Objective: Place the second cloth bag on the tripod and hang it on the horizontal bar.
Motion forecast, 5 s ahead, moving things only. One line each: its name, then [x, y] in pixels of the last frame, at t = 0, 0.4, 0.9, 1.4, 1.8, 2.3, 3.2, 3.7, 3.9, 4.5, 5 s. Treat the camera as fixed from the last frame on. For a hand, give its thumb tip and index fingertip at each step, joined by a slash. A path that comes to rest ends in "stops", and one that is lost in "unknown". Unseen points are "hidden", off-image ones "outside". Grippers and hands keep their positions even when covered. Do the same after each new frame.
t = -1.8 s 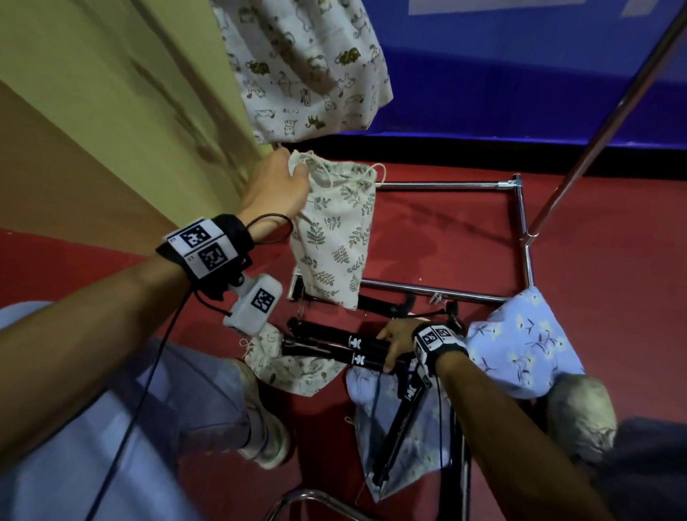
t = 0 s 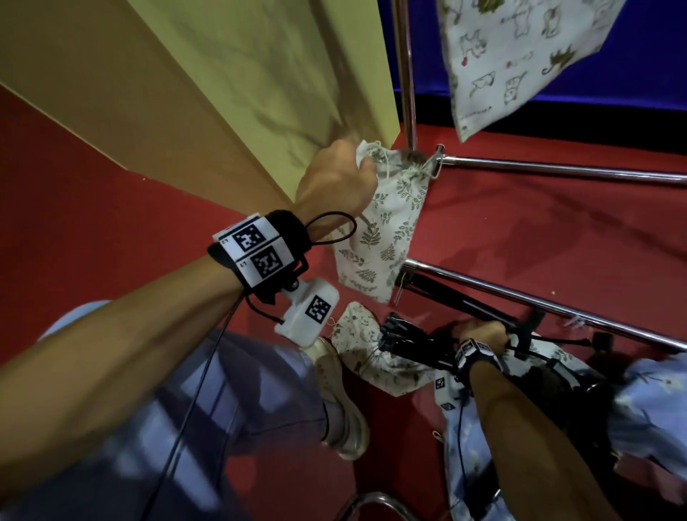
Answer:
white leaf-print drawstring bag: [384, 223] [388, 275] [503, 334] [498, 394] [440, 327] [395, 302] [349, 219] [374, 237] [417, 239] [469, 350] [413, 260]
black hand pump with hose (tripod): [421, 337] [421, 337] [421, 337] [421, 337] [421, 337] [447, 358] [596, 297] outside outside hidden [559, 242]
thin metal needle: hidden [484, 281] [565, 223] hidden hidden hidden hidden hidden hidden hidden hidden
left hand: [367, 148]/[356, 154] [397, 184]/[369, 213] [492, 199]/[480, 235] [530, 212]/[544, 235] [473, 198]/[433, 224] [393, 202]/[381, 235] [275, 107]/[247, 151] [353, 133]/[350, 182] [407, 126]/[406, 171] [495, 219]/[467, 249] [409, 183]/[427, 170]
right hand: [460, 325]/[465, 332] [482, 290]/[481, 303] [567, 256]/[581, 253] [548, 382]/[524, 358] [566, 325]/[561, 313] [479, 402]/[485, 361] [685, 344]/outside outside outside outside outside/[679, 276]

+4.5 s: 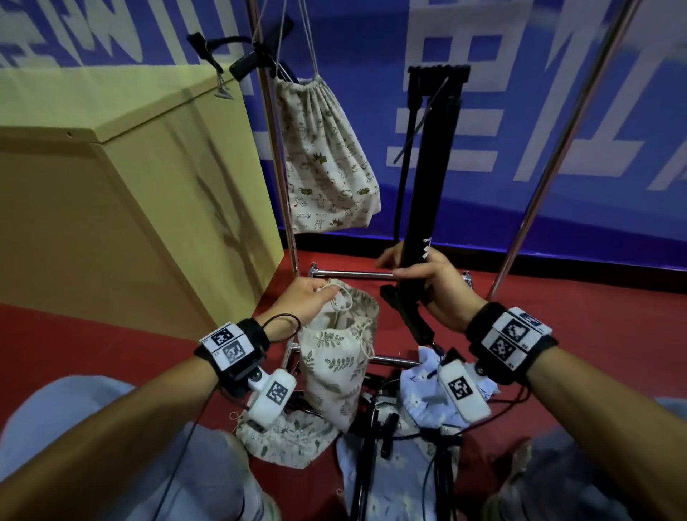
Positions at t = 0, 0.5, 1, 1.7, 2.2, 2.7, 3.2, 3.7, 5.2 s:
white leaf-print drawstring bag: [337, 352] [304, 309] [308, 325] [329, 363] [334, 314] [331, 335] [360, 365] [330, 344] [347, 322]
black hand pump with hose (tripod): [427, 193] [361, 291] [366, 298] [371, 306] [380, 322] [376, 327] [380, 295] [355, 310] [326, 390]
left hand: [336, 283]/[329, 301] [298, 271]/[306, 264] [293, 271]/[296, 293] [332, 281]/[340, 288] [331, 254]/[336, 268] [333, 260]/[347, 274] [351, 267]/[369, 273] [335, 254]/[355, 259] [362, 285]/[366, 293]
right hand: [394, 277]/[400, 265] [416, 303]/[400, 297] [413, 309]/[407, 293] [344, 346]/[341, 346] [404, 272]/[415, 278] [411, 356]/[404, 362] [396, 305]/[397, 286] [375, 324]/[358, 291] [361, 405]/[349, 424]

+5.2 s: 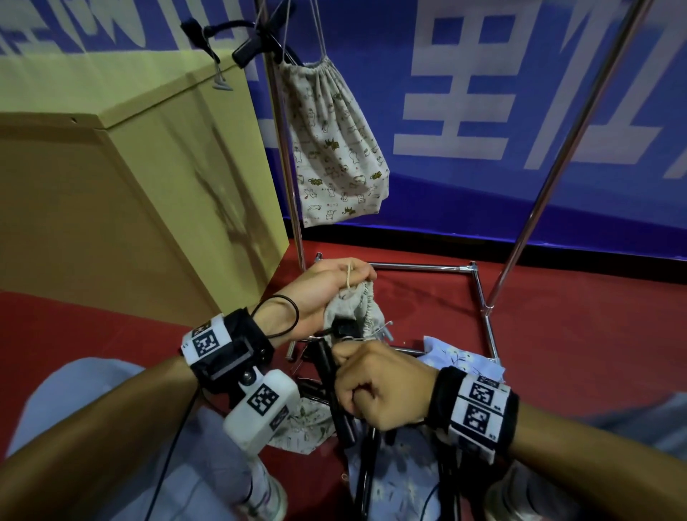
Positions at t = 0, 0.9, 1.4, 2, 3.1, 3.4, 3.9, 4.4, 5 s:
white leaf-print drawstring bag: [354, 309] [345, 317] [342, 339] [327, 313] [322, 318] [326, 320] [346, 334] [324, 325] [329, 332]
black hand pump with hose (tripod): [335, 376] [356, 357] [349, 393] [357, 337] [360, 322] [360, 309] [378, 283] [364, 316] [369, 313]
left hand: [369, 272]/[374, 281] [353, 265]/[350, 263] [360, 290]/[357, 288] [327, 253]/[324, 257] [313, 254]/[315, 259] [301, 253]/[301, 256] [301, 260]/[309, 262] [298, 260]/[298, 262] [299, 261]/[300, 264]
right hand: [369, 392]/[356, 410] [366, 323]/[386, 285] [365, 355]/[349, 337] [409, 344]/[394, 320] [368, 341]/[372, 348] [394, 321]/[391, 325] [420, 290]/[417, 292] [390, 347]/[380, 341] [381, 342]/[380, 347]

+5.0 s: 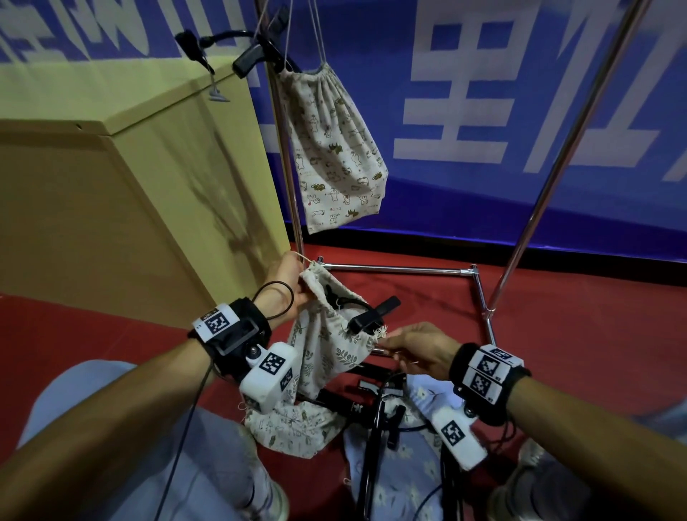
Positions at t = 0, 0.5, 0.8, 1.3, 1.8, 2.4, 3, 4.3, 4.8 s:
white leaf-print drawstring bag: [331, 335] [368, 322] [353, 290] [383, 349] [360, 335] [407, 368] [391, 340] [409, 62] [361, 118]
black hand pump with hose (tripod): [370, 316] [378, 282] [369, 251] [376, 299] [385, 290] [399, 300] [421, 284] outside [334, 35]
left hand: [301, 264]/[301, 267] [280, 258]/[283, 255] [253, 256]/[253, 245] [335, 211]/[351, 223] [374, 223]/[394, 204] [385, 224]/[390, 240] [386, 203]/[383, 216] outside outside/[341, 19]
right hand: [382, 345]/[381, 350] [422, 272]/[433, 273] [484, 244]/[507, 246] [414, 210]/[396, 195] [379, 237]/[370, 204] [395, 222]/[379, 213] [424, 230]/[432, 259] outside outside/[346, 25]

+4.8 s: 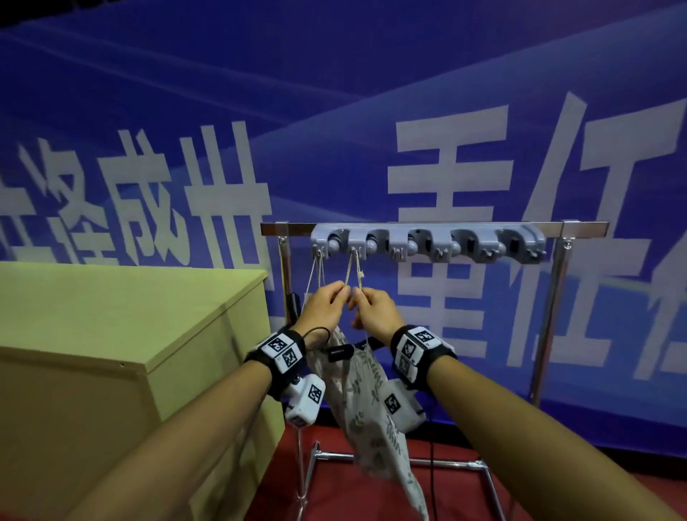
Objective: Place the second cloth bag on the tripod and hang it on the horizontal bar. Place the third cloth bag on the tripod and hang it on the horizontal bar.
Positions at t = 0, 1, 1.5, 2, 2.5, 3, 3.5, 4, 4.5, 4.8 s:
white leaf-print drawstring bag: [367, 414] [363, 436] stops
black hand pump with hose (tripod): [346, 350] hidden hidden hidden [363, 355] [363, 355] [363, 355] [363, 355] hidden hidden
left hand: [347, 288]/[347, 303] outside outside outside outside/[358, 507] outside outside outside outside [247, 519]/outside
right hand: [355, 290]/[351, 309] outside outside outside outside outside outside outside outside outside

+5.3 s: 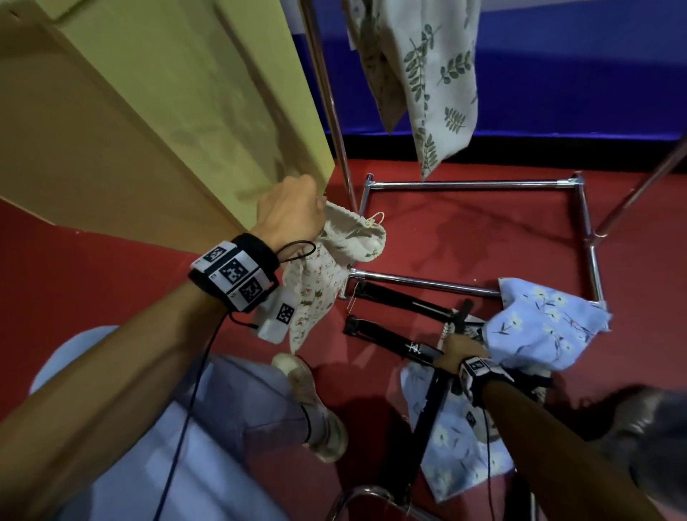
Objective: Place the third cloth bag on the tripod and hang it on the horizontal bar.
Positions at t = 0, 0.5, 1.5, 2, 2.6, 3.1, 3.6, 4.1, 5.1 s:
black hand pump with T-handle: [427, 419] [473, 311] [458, 324] [458, 324] hidden hidden hidden hidden hidden
black hand pump with wire foot: [530, 491] [530, 491] [530, 491] [530, 491] [530, 491] [533, 444] [588, 466] stops
cream animal-print drawstring bag: [327, 263] [391, 265] [412, 305] [425, 316] [438, 320] [434, 321] [446, 326] [447, 325] [420, 285]
blue floral cloth bag: [456, 435] [456, 435] [456, 435] [464, 433] [480, 459] outside outside outside outside
left hand: [322, 192]/[309, 205] [374, 181]/[359, 190] [412, 232]/[398, 233] [430, 243]/[414, 244] [446, 243]/[431, 242] [447, 246]/[434, 248] [451, 249]/[436, 248] [467, 257]/[452, 254] [417, 194]/[399, 199]
right hand: [432, 362]/[446, 357] [519, 327]/[525, 346] [480, 451]/[494, 446] [487, 435]/[502, 423] [444, 411]/[445, 415] [502, 447]/[496, 431] [527, 467]/[545, 443] [484, 444]/[494, 468] [595, 307]/[633, 328]

